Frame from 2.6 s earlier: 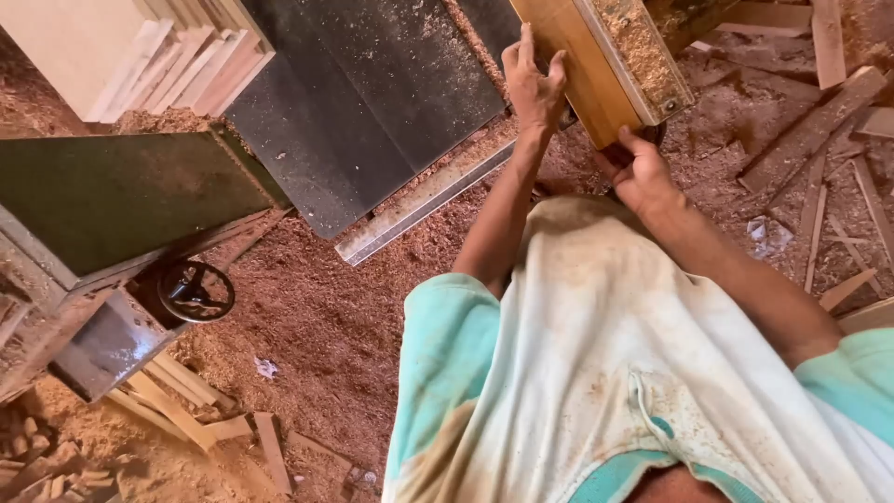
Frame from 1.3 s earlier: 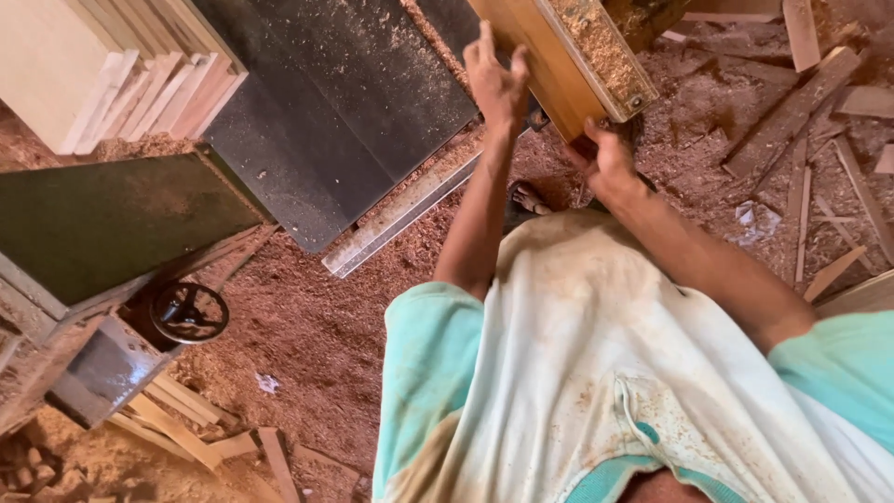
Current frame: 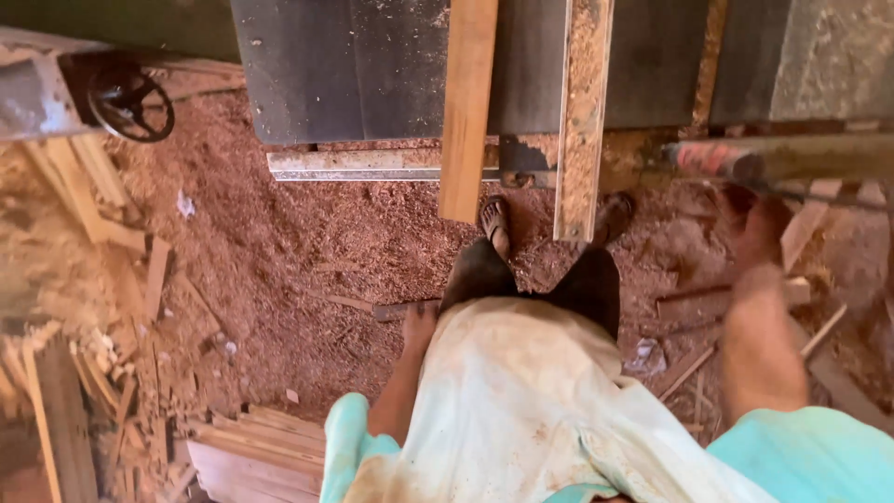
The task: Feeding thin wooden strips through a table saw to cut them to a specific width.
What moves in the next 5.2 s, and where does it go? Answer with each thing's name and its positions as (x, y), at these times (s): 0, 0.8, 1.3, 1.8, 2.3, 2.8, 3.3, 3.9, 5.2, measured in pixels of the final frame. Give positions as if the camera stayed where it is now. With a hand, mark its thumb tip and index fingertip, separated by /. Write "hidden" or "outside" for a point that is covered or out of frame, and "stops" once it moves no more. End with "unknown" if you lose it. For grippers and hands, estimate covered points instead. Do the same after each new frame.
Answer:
red-handled bar clamp: (715, 161) (715, 161) (738, 148) (593, 151) (597, 147) (560, 165) (511, 168) (603, 162) (521, 187)
left hand: (435, 302)/(425, 301) (460, 362)/(456, 359) (690, 216)/(685, 156) (815, 152)/(846, 118) (814, 153)/(857, 134) (834, 130)/(853, 109) (836, 134)/(832, 84) (641, 93)/(607, 12) (783, 144)/(753, 135)
right hand: (772, 188)/(752, 173) (706, 126)/(692, 131) (801, 188)/(800, 191) (790, 176)/(776, 164) (809, 146)/(814, 131) (791, 140)/(781, 130) (728, 161)/(720, 153) (752, 176)/(747, 171) outside

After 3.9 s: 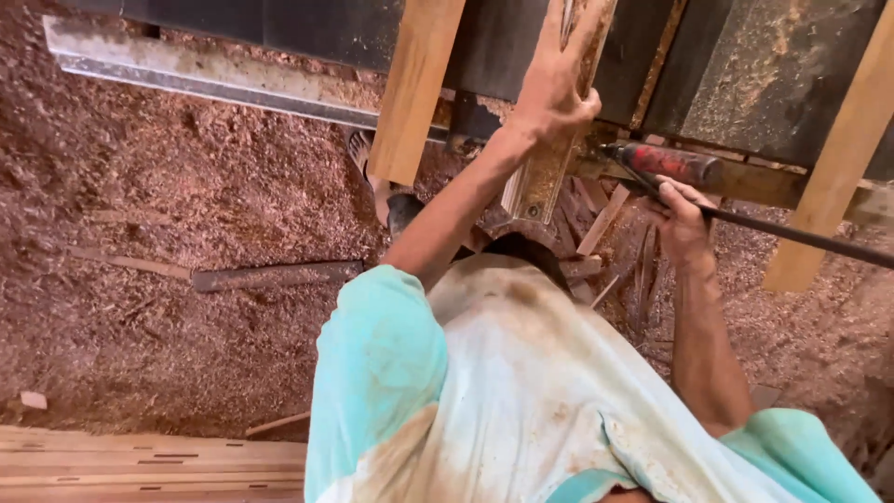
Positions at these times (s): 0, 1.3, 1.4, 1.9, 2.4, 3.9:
red-handled bar clamp: (670, 165) (665, 169) (675, 166) (681, 155) (682, 157) (697, 149)
left hand: (596, 86)/outside (745, 169)/(717, 155) (727, 170)/(726, 150) (726, 152)/(730, 126) (752, 151)/(742, 128) (755, 145)/(748, 126)
right hand: (667, 185)/(661, 180) (871, 216)/(826, 248) (880, 212)/(829, 243) (878, 200)/(833, 234) (881, 196)/(844, 236) (862, 200)/(836, 234)

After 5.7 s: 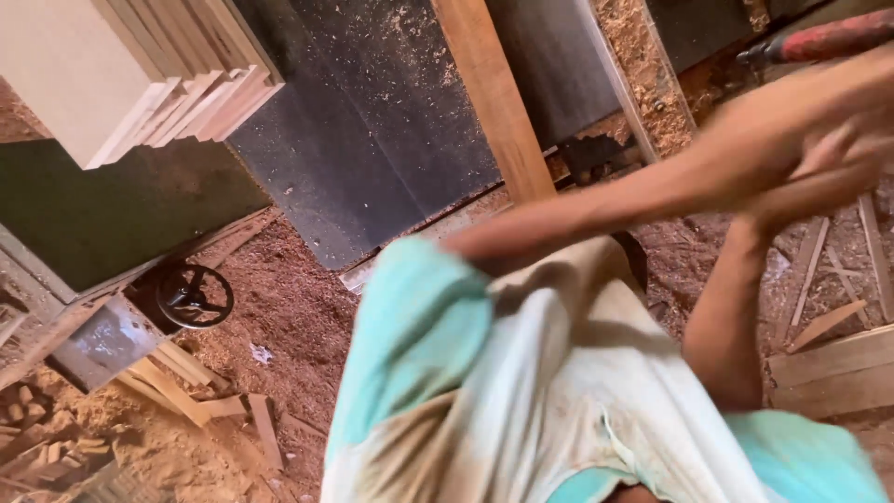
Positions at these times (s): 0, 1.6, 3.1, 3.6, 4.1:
golden-brown wooden plank: (489, 84) (489, 84) (543, 143) (597, 119) (608, 72)
right hand: (817, 137)/(813, 138) (739, 34)/(732, 37) (659, 294)/(657, 281) (652, 220)/(658, 233) (600, 240)/(599, 225)

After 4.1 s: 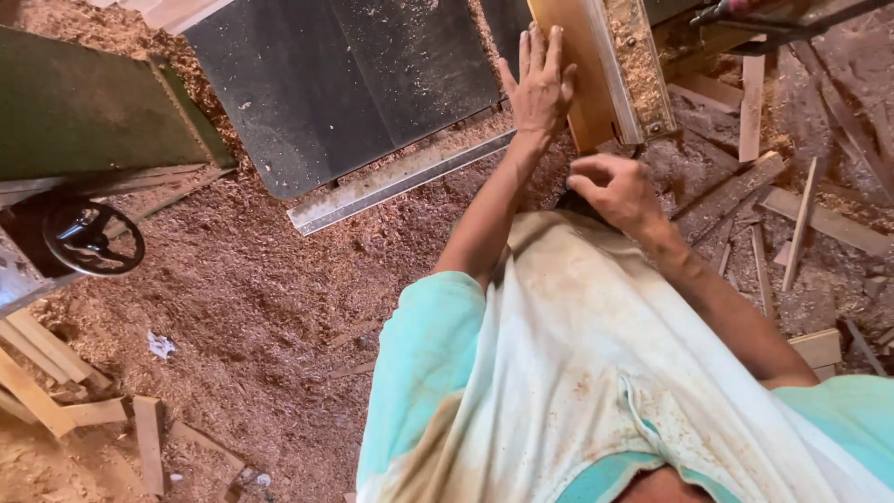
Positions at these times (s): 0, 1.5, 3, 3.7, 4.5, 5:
golden-brown wooden plank: (580, 59) (569, 12) outside (586, 60) (582, 97) (582, 68)
left hand: (578, 64)/(557, 28) (563, 36)/(543, 11) outside (557, 125)/(560, 76) (550, 40)/outside (606, 173)/(587, 92)
right hand: (575, 175)/(574, 163) (587, 85)/(568, 36) (571, 5)/outside (605, 146)/(599, 148) (630, 176)/(638, 205) (605, 172)/(629, 154)

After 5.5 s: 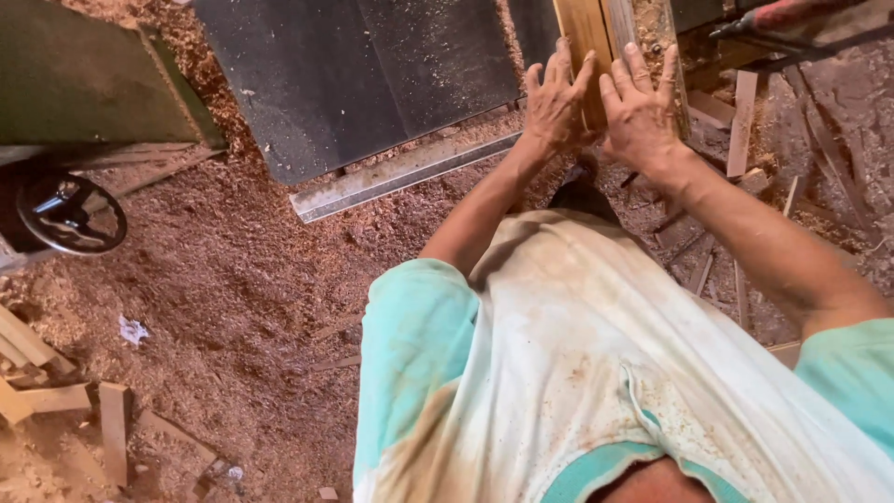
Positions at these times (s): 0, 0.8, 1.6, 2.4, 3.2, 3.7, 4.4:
golden-brown wooden plank: (583, 39) outside outside outside (585, 16) (547, 112) (478, 103)
thin wooden strip: hidden hidden hidden hidden hidden (626, 88) (624, 107)
left hand: (597, 136)/(588, 50) (572, 70)/(586, 35) (565, 23)/outside outside (608, 117)/(600, 71) (559, 168)/(536, 148) (611, 100)/(617, 62)
right hand: (594, 145)/(600, 71) (602, 85)/(596, 38) (583, 66)/(587, 28) (575, 12)/outside (599, 145)/(613, 122) (640, 163)/(645, 165) (635, 173)/(641, 168)

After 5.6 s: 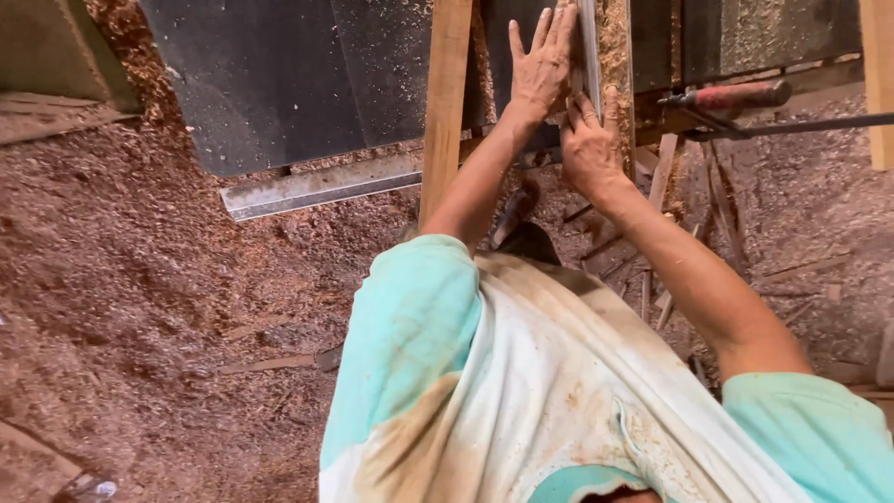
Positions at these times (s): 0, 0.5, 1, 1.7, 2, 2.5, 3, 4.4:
thin wooden strip: (576, 63) (581, 39) (587, 16) (578, 100) (575, 156) (619, 191) (583, 193) (578, 56)
left hand: (551, 60)/(572, 7) (572, 42)/outside (500, 253)/(520, 231) (506, 242)/(530, 221) (521, 138)/(550, 109) (634, 136)/(606, 139) (582, 149)/(575, 114) (536, 43)/outside
right hand: (574, 145)/(560, 106) (579, 104)/(547, 72) (573, 75)/(570, 21) (573, 141)/(568, 114) (576, 216)/(567, 198) (620, 254)/(605, 241) (583, 234)/(579, 236) (579, 134)/(563, 99)

